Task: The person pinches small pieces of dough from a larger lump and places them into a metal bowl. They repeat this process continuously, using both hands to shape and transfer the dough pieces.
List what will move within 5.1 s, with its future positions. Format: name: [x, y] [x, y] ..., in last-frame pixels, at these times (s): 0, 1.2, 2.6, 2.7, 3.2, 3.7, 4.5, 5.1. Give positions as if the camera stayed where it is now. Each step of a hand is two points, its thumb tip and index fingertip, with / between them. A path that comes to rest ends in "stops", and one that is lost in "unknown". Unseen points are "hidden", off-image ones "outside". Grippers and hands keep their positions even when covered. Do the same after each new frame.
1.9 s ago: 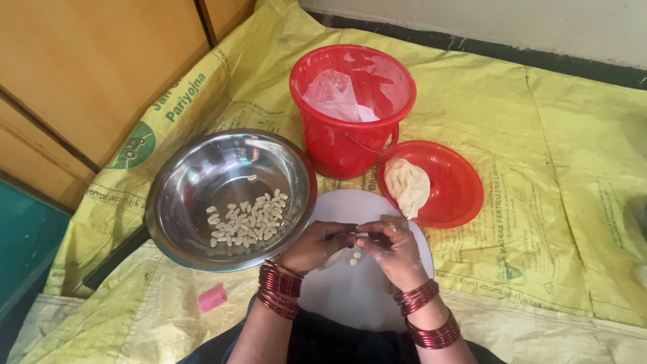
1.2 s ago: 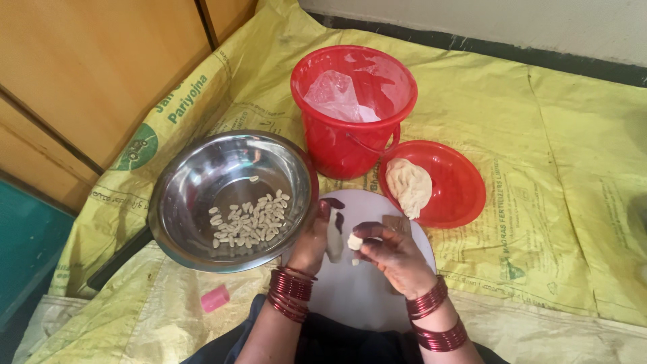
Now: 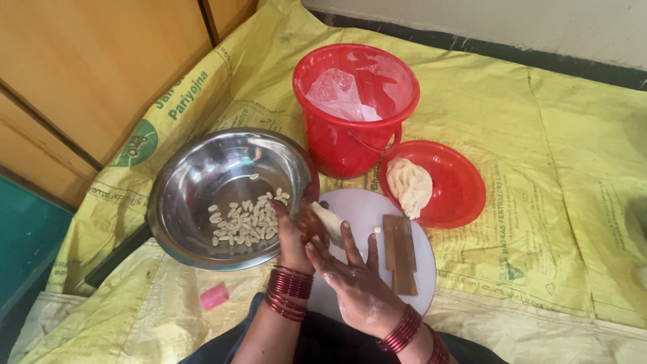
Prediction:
hand-sized dough lump: [329, 221] [329, 223] [336, 264] [339, 262] [342, 254] [337, 234] [346, 221] [335, 219]
left hand: [270, 198]/[323, 183] [298, 202]/[310, 185] [357, 248]/[359, 258] [357, 246]/[360, 257] [357, 251]/[355, 256] [339, 219]/[346, 216] [288, 207]/[331, 193] [285, 208]/[320, 190]
right hand: [345, 283]/[314, 246] [342, 251]/[344, 233] [364, 251]/[364, 243] [366, 242]/[363, 236] [365, 250]/[362, 240] [381, 253]/[368, 246] [349, 257]/[330, 223] [341, 268]/[324, 231]

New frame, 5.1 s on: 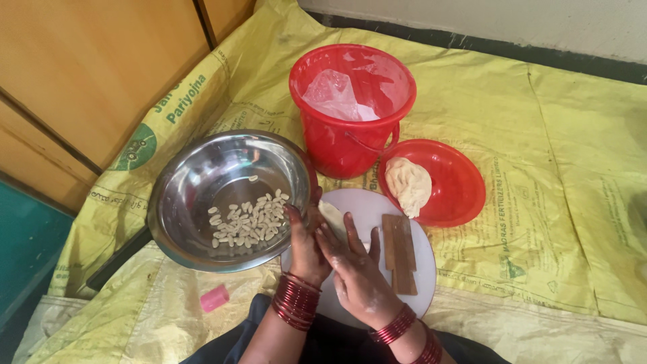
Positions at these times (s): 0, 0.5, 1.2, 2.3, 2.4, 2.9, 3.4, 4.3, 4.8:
hand-sized dough lump: [333, 218] [314, 220] [339, 242] [348, 239] [347, 239] [319, 224] [331, 215] [344, 225] [322, 227]
small dough ball: hidden hidden hidden hidden hidden [360, 247] [312, 242] hidden hidden
left hand: [282, 207]/[318, 189] [307, 204]/[306, 190] [349, 237]/[347, 212] [357, 246]/[359, 238] [358, 245]/[357, 236] [312, 210]/[321, 199] [273, 198]/[314, 180] [287, 208]/[333, 190] [300, 202]/[316, 196]
right hand: [339, 268]/[321, 231] [372, 228]/[375, 223] [364, 250]/[360, 221] [364, 245]/[360, 231] [363, 245]/[360, 237] [370, 255]/[365, 243] [316, 268]/[315, 248] [322, 273]/[324, 222] [370, 222]/[368, 219]

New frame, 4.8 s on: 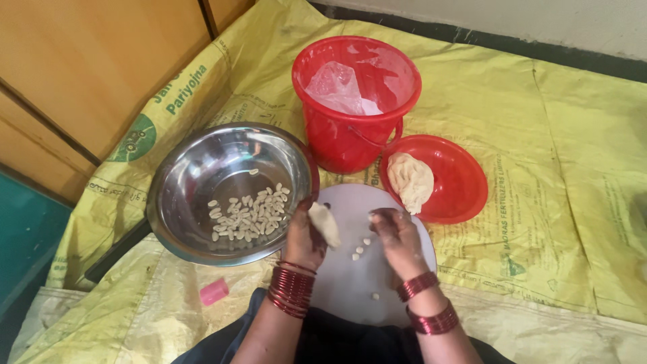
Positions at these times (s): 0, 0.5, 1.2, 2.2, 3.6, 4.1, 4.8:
hand-sized dough lump: [325, 222] [318, 218] [334, 243] [354, 239] [340, 212] stops
left hand: [303, 198]/[319, 192] [303, 197]/[309, 200] [333, 203]/[358, 210] [357, 229]/[364, 236] [300, 200]/[326, 185] [286, 201]/[327, 184] [286, 204]/[322, 187]
right hand: [373, 219]/[371, 216] [375, 247]/[376, 247] [367, 232]/[361, 218] [371, 246]/[368, 222] [344, 252]/[345, 244] [341, 243]/[323, 220] [348, 254]/[326, 219]

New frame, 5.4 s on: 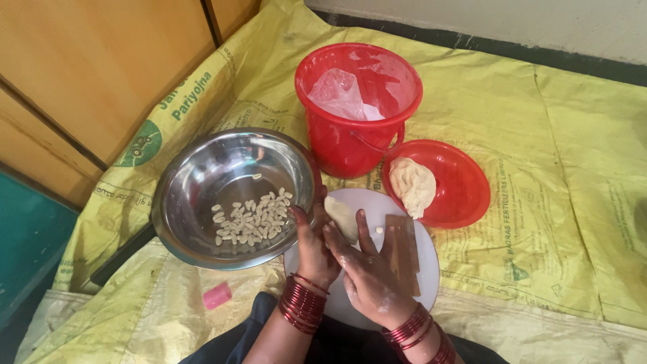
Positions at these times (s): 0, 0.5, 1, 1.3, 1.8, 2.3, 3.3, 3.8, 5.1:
hand-sized dough lump: [342, 217] [322, 213] [327, 221] [331, 225] [340, 227] [351, 254] [353, 245] [346, 222] [338, 218]
small dough ball: hidden [358, 239] [393, 225] [385, 236] [373, 253] stops
left hand: [286, 210]/[323, 190] [281, 199]/[312, 182] [322, 203]/[331, 197] [337, 213]/[339, 207] [352, 231]/[349, 221] [362, 256]/[364, 234] [365, 247]/[367, 241] [352, 228]/[353, 218] [282, 210]/[317, 189]
right hand: [348, 268]/[329, 228] [360, 248]/[355, 232] [404, 219]/[392, 214] [398, 235]/[398, 228] [390, 234]/[390, 231] [362, 271]/[351, 235] [371, 249]/[367, 238] [378, 251]/[374, 242] [350, 270]/[325, 233]

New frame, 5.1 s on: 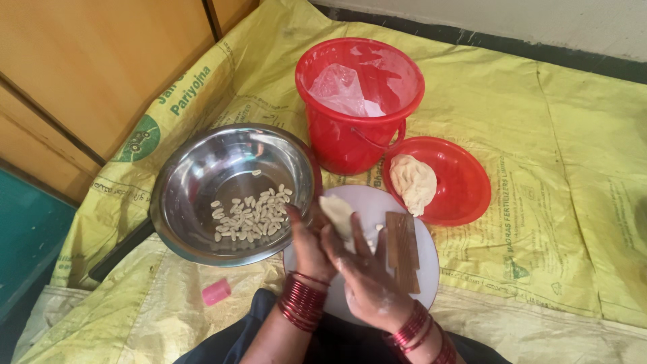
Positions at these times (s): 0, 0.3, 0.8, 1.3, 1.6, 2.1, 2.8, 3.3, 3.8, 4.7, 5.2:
hand-sized dough lump: [338, 214] [327, 208] [336, 212] [336, 214] [326, 213] [322, 210] [343, 239] [338, 241] [325, 232] [323, 235] [317, 228]
small dough ball: hidden [318, 243] [325, 245] [328, 246] [324, 253] [335, 258] [373, 235] [369, 241] [362, 252] stops
left hand: [282, 206]/[317, 186] [270, 204]/[310, 183] [281, 205]/[321, 185] [285, 208]/[317, 188] [276, 205]/[309, 185] [279, 201]/[310, 186] [366, 234]/[368, 234] [359, 236]/[360, 242] [341, 224]/[348, 220] [324, 198]/[329, 210] [326, 202]/[332, 202]
right hand: [350, 267]/[325, 229] [354, 266]/[321, 230] [355, 274]/[326, 232] [352, 269]/[332, 223] [347, 278]/[322, 239] [334, 269]/[331, 247] [368, 241]/[369, 215] [363, 247]/[367, 220] [392, 225]/[392, 217] [380, 240]/[370, 236] [380, 244]/[380, 237]

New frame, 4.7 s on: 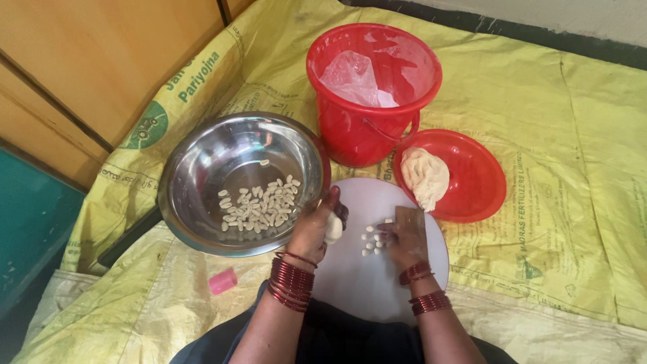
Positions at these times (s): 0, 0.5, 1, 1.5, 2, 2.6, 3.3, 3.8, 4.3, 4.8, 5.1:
hand-sized dough lump: [333, 226] [326, 220] [339, 226] [344, 228] [341, 236] [332, 221] [334, 225] [344, 235] [392, 236] [350, 238] [422, 261]
small dough ball: [389, 220] [382, 217] [375, 213] hidden hidden hidden hidden [375, 235] hidden hidden hidden
left hand: [335, 190]/[339, 201] [336, 193]/[342, 194] [357, 217]/[355, 216] [361, 223]/[360, 225] [353, 216]/[359, 221] [331, 199]/[338, 204] [337, 203]/[346, 199] [342, 188]/[348, 212] [359, 216]/[399, 204] [320, 217]/[325, 181] [398, 283]/[401, 219]
right hand: [389, 234]/[379, 229] [389, 238]/[389, 230] [372, 222]/[373, 211] [360, 231]/[358, 215] [382, 226]/[378, 217] [375, 238]/[371, 233] [374, 241]/[369, 232] [392, 208]/[385, 202] [422, 207]/[406, 184] [380, 238]/[349, 212] [453, 208]/[415, 183]

